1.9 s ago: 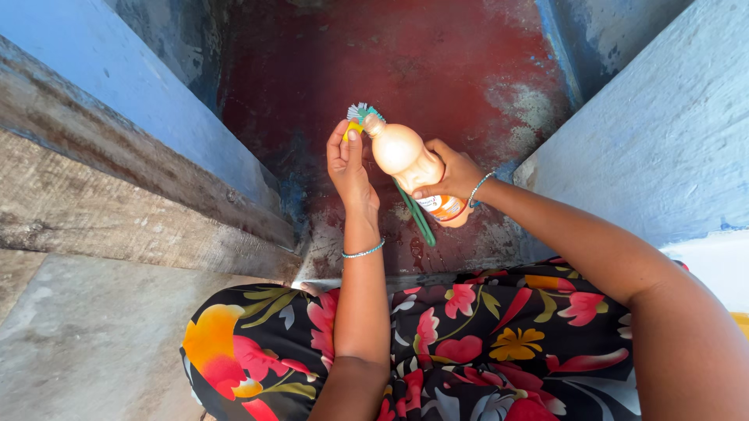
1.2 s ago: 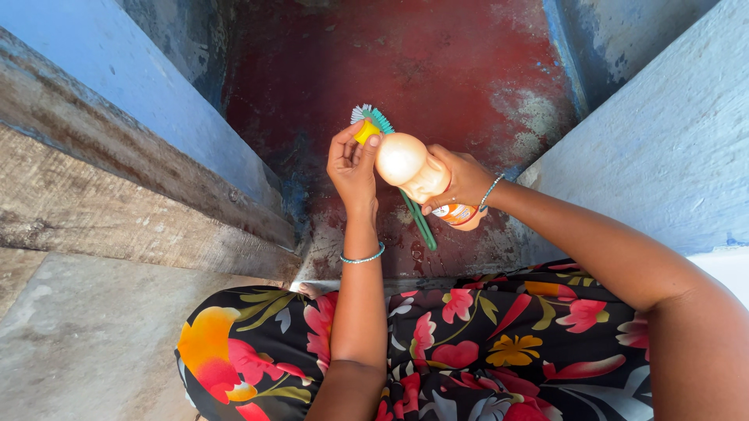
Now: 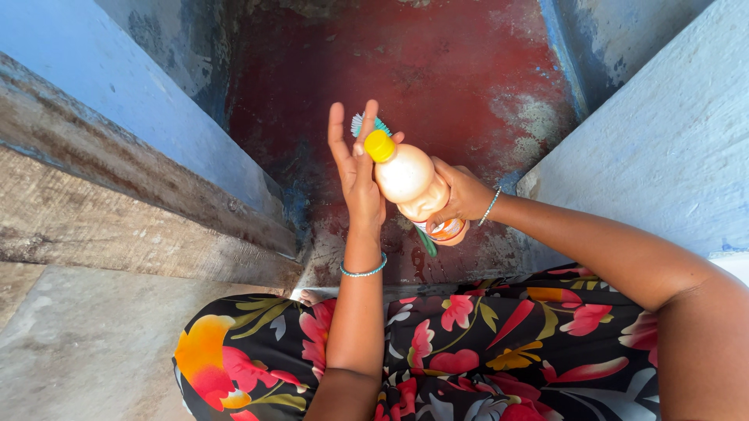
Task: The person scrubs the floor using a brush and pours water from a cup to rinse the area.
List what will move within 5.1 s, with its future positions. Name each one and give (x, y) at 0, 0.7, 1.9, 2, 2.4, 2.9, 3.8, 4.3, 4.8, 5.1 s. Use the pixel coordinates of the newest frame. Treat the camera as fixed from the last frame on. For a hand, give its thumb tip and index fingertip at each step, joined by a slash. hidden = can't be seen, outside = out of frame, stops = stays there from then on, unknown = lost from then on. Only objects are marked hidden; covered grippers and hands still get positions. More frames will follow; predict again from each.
peach plastic bottle: (418, 189) (414, 198) (408, 188) (412, 187) (418, 193) (429, 192) (434, 163) (435, 170) (421, 174) (413, 183)
yellow bottle cap: (379, 146) (375, 162) (349, 175) (353, 175) (360, 173) (395, 164) (449, 94) (447, 120) (430, 130) (420, 147)
left hand: (360, 142)/(337, 108) (347, 145)/(321, 110) (354, 155)/(370, 164) (360, 157)/(373, 164) (371, 161)/(382, 168) (417, 165)/(415, 164) (458, 184)/(416, 140) (461, 197)/(410, 128) (444, 183)/(412, 151) (442, 182)/(401, 149)
right hand: (425, 229)/(416, 167) (421, 235)/(410, 173) (418, 218)/(409, 164) (419, 217)/(410, 164) (428, 227)/(411, 176) (425, 218)/(404, 148) (442, 160)/(433, 98) (441, 141)/(425, 127) (428, 157)/(424, 121) (409, 180)/(395, 152)

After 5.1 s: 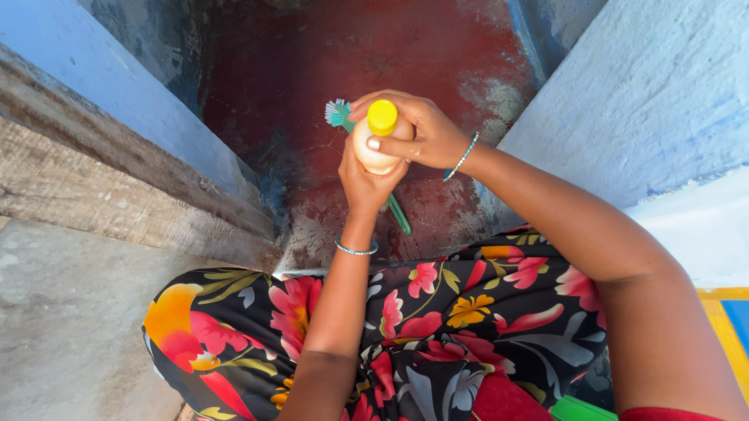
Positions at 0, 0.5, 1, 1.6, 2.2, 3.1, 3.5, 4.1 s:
peach plastic bottle: (378, 152) (585, 222) outside (611, 317) (623, 326) hidden hidden (620, 316)
yellow bottle cap: (383, 117) (673, 258) (660, 291) (654, 305) (658, 323) hidden hidden (659, 332)
green toilet brush: (344, 119) (344, 119) (344, 119) (344, 119) (344, 119) (355, 159) (351, 176) (355, 155)
left hand: (408, 153)/(368, 123) (576, 211)/(573, 148) (703, 301)/(706, 272) (677, 308)/(678, 287) (429, 186)/(412, 178) (375, 186)/(371, 196) (355, 178)/(370, 187) (402, 160)/(410, 158)
right hand: (371, 145)/(357, 119) (558, 235)/(600, 197) outside (626, 302)/(649, 303) (619, 321)/(653, 308) (500, 212)/(503, 200) (394, 158)/(402, 139) (404, 141)/(419, 137)

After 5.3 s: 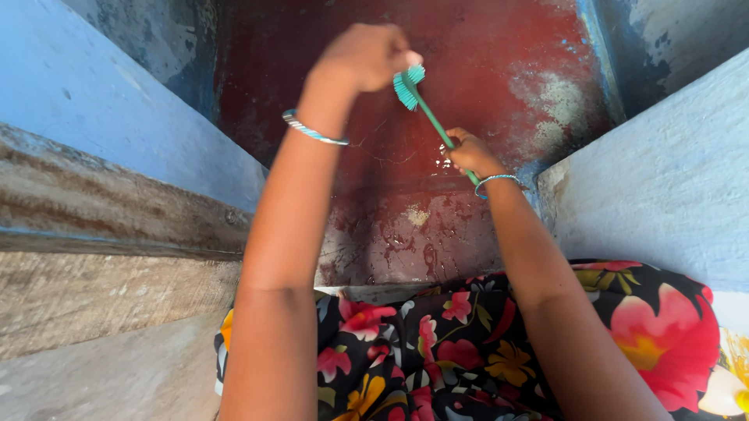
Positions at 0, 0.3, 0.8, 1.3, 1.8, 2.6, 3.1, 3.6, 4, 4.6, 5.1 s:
green toilet brush: (438, 126) (437, 117) (436, 75) (447, 74) (419, 142) outside outside (291, 94) (372, 155) (479, 298) (500, 292)
left hand: (413, 64)/(396, 55) (293, 6)/(294, 18) (336, 41)/(333, 50) (370, 36)/(369, 37) (411, 166)/(410, 167) outside/(549, 5) (449, 3)/(456, 35) (353, 114)/(351, 121) (422, 183)/(416, 182) (509, 329)/(520, 339) (550, 348)/(550, 349)
right hand: (444, 155)/(447, 134) (443, 144)/(448, 124) (439, 111)/(445, 94) (461, 121)/(469, 123) (437, 174)/(445, 206) outside/(494, 9) outside/(456, 45) (528, 178)/(482, 228) (577, 376)/(558, 382) outside outside

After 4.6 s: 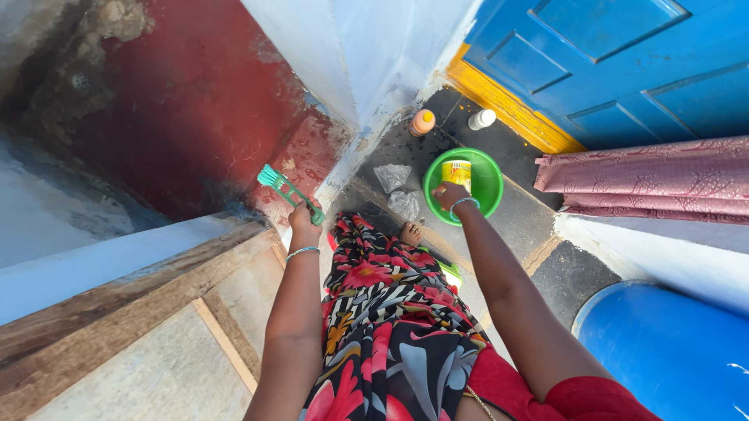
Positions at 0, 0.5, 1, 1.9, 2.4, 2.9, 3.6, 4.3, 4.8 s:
green toilet brush: (290, 192) (301, 182) (292, 169) (287, 192) (224, 167) (198, 173) (253, 170) (247, 187) (223, 193)
white plastic bottle: (481, 119) (481, 119) (482, 118) (392, 151) (268, 204) (251, 193) (276, 184) (283, 196) (270, 196)
white cup with yellow label: (456, 177) (456, 177) (456, 177) (456, 177) (456, 177) (456, 177) (456, 176) (483, 167) (450, 165)
left hand: (300, 192)/(306, 191) (322, 182)/(323, 183) (309, 169)/(292, 176) (334, 188)/(313, 183) (284, 190)/(273, 183) (272, 185)/(245, 185) (295, 174)/(278, 177) (305, 187)/(284, 189) (289, 187)/(257, 189)
right hand: (429, 191)/(434, 192) (469, 163)/(481, 154) (471, 125)/(497, 98) (385, 157)/(398, 136) (263, 214)/(265, 183) (396, 190)/(389, 187) (470, 172)/(457, 168) (508, 171)/(497, 170) (435, 173)/(446, 167)

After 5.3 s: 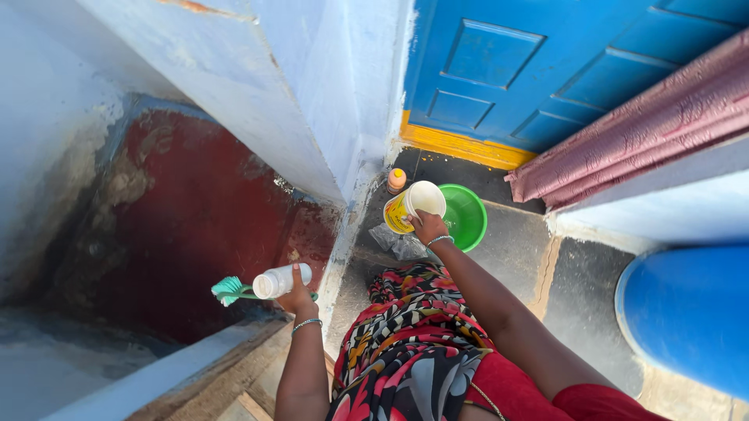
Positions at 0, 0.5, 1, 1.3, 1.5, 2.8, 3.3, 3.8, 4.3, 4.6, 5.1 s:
green toilet brush: (243, 291) (240, 298) (278, 337) (316, 359) (346, 367) (484, 365) outside outside outside outside outside
white plastic bottle: (281, 281) (279, 283) (313, 318) (353, 346) (382, 361) (507, 386) (612, 420) outside outside outside outside
white cup with yellow label: (414, 207) (410, 209) (433, 246) (483, 280) (514, 286) (662, 402) outside outside outside outside outside
left hand: (296, 262)/(268, 275) (291, 265)/(269, 283) (326, 298)/(309, 311) (372, 328)/(349, 337) (401, 343)/(369, 349) (537, 389)/(499, 376) (637, 413)/(612, 416) outside outside outside outside
right hand: (407, 215)/(412, 210) (403, 229)/(405, 223) (435, 272)/(434, 266) (486, 307)/(484, 297) (513, 311)/(511, 301) outside/(644, 420) outside outside outside outside outside

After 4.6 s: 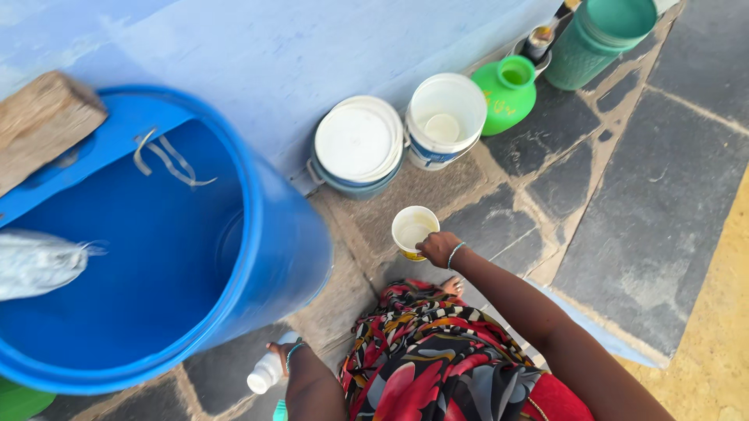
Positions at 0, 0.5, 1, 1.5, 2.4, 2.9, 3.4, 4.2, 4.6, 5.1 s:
green toilet brush: (281, 410) (397, 284) (489, 194) (605, 148) (723, 25) outside outside outside outside outside
white plastic bottle: (270, 364) (381, 242) (469, 168) (581, 119) (695, 9) outside outside outside outside outside
white cup with yellow label: (415, 232) (480, 107) (588, 37) outside outside outside outside outside outside outside
left hand: (257, 340)/(283, 362) (371, 226)/(388, 248) (462, 148)/(470, 174) (576, 101)/(581, 125) outside/(690, 15) outside outside outside outside outside
right hand: (421, 253)/(420, 248) (499, 133)/(497, 129) (607, 57)/(602, 54) outside outside outside outside outside outside outside

